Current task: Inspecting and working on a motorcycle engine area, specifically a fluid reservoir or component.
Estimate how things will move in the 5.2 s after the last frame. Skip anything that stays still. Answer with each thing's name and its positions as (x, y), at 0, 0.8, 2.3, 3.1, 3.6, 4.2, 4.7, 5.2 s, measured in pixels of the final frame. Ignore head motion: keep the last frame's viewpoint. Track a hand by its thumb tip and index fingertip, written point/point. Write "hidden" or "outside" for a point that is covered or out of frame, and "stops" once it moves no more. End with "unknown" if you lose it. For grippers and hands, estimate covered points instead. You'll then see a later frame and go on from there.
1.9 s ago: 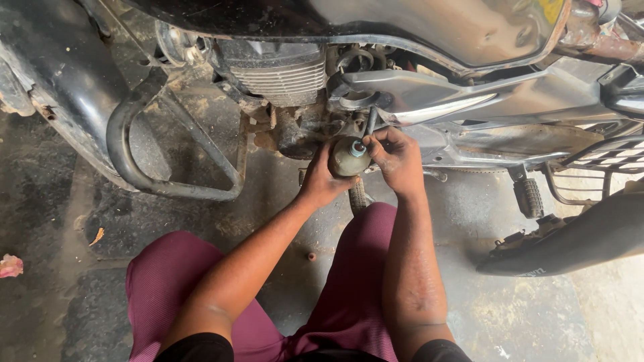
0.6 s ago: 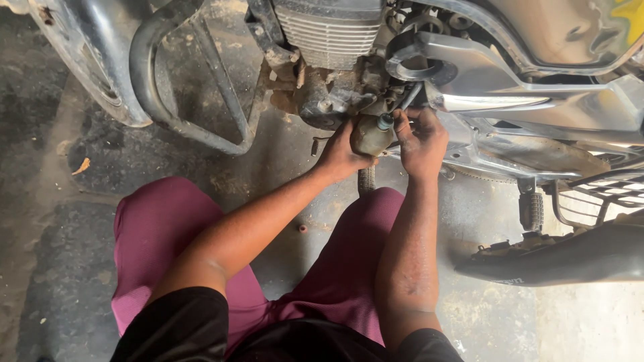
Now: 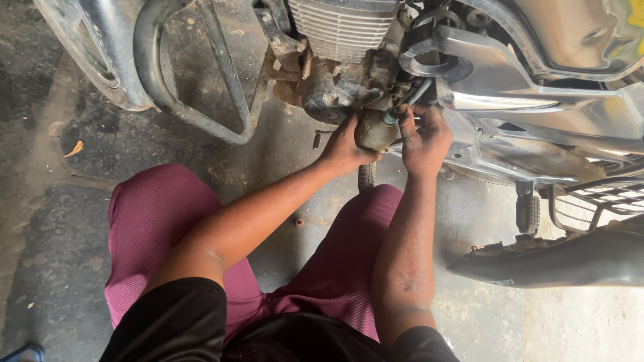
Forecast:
small greenish plastic bottle: (376, 131) (378, 131) (376, 132) (378, 134) (378, 134) (387, 138) (387, 136) (371, 140)
grey rubber fuel hose: (418, 93) (420, 93) (421, 94) (422, 98) (430, 104) (430, 104) (430, 104) (426, 97)
left hand: (379, 158)/(368, 111) (381, 158)/(369, 111) (381, 160)/(369, 112) (380, 161)/(374, 116) (380, 158)/(379, 112) (391, 161)/(388, 119) (387, 159)/(384, 117) (373, 162)/(366, 120)
right hand: (403, 107)/(409, 108) (408, 107)/(403, 113) (417, 106)/(406, 112) (406, 114)/(405, 117) (431, 110)/(439, 116) (432, 90)/(449, 66) (439, 121)/(444, 119) (412, 106)/(414, 108)

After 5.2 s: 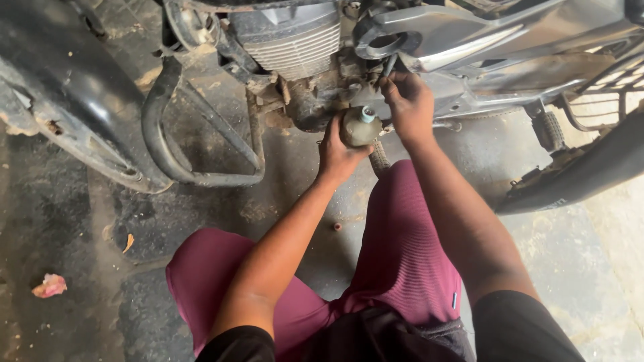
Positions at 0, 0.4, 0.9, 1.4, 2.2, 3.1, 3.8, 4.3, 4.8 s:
small greenish plastic bottle: (360, 127) (336, 145) (323, 151) (301, 193) (303, 195) (293, 199) stops
left hand: (370, 146)/(347, 111) (348, 164)/(323, 126) (333, 169)/(310, 134) (265, 238)/(253, 207) (269, 199)/(249, 180) (272, 183)/(253, 174) stops
right hand: (383, 80)/(386, 80) (378, 59)/(384, 60) (326, 159)/(326, 139) (301, 190)/(303, 181) (312, 203)/(310, 180) (298, 197)/(287, 198) (290, 192)/(303, 188) (288, 195)/(309, 199) (292, 198)/(298, 193)

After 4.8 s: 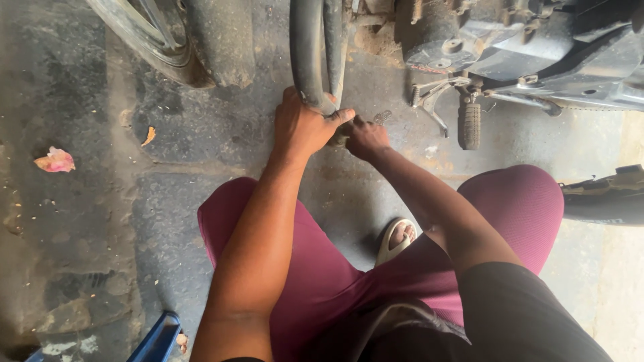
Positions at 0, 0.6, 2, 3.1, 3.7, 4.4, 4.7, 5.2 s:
grey motorcycle side panel: outside outside outside outside outside outside outside (642, 14)
left hand: (352, 114)/(331, 102) (347, 115)/(327, 102) (359, 98)/(355, 94) (336, 85)/(331, 95) (327, 82)/(323, 95) (335, 90)/(330, 99) (337, 78)/(333, 88) (336, 101)/(345, 78)
right hand: (343, 134)/(348, 129) (343, 128)/(353, 122) outside outside outside (502, 128)/(502, 112) (368, 168)/(378, 168) (377, 4)/outside

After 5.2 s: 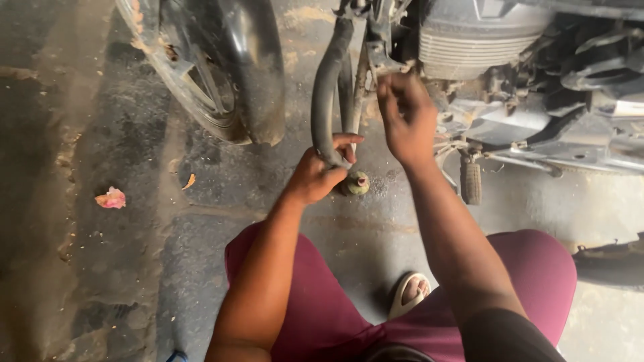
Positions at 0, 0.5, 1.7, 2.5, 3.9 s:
left hand: (348, 159)/(356, 141) (351, 10)/(333, 6) outside outside (277, 156)/(284, 138)
right hand: (380, 90)/(383, 85) (302, 130)/(322, 91) (292, 132)/(317, 89) (297, 138)/(325, 91) outside

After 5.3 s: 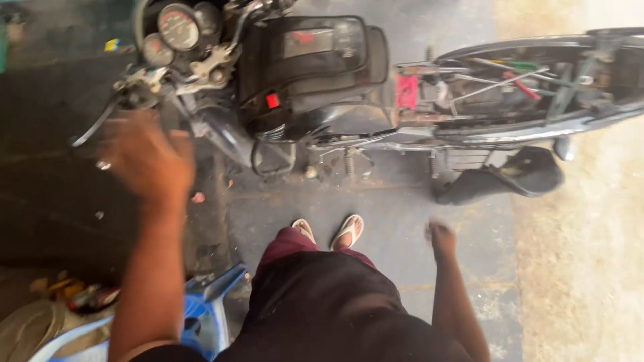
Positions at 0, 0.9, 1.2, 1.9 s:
left hand: (179, 137)/(149, 119) (214, 174)/(206, 168) (273, 164)/(257, 165) (331, 240)/(313, 240)
right hand: (432, 222)/(429, 223) (462, 141)/(465, 140) (481, 102)/(477, 102) (491, 177)/(490, 178)

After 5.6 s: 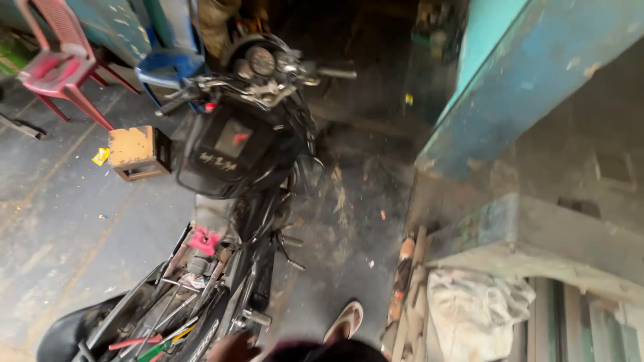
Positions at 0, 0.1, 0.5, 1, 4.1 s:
left hand: (259, 347)/(255, 335) (271, 325)/(267, 314) (308, 218)/(298, 215) (330, 139)/(328, 143) outside

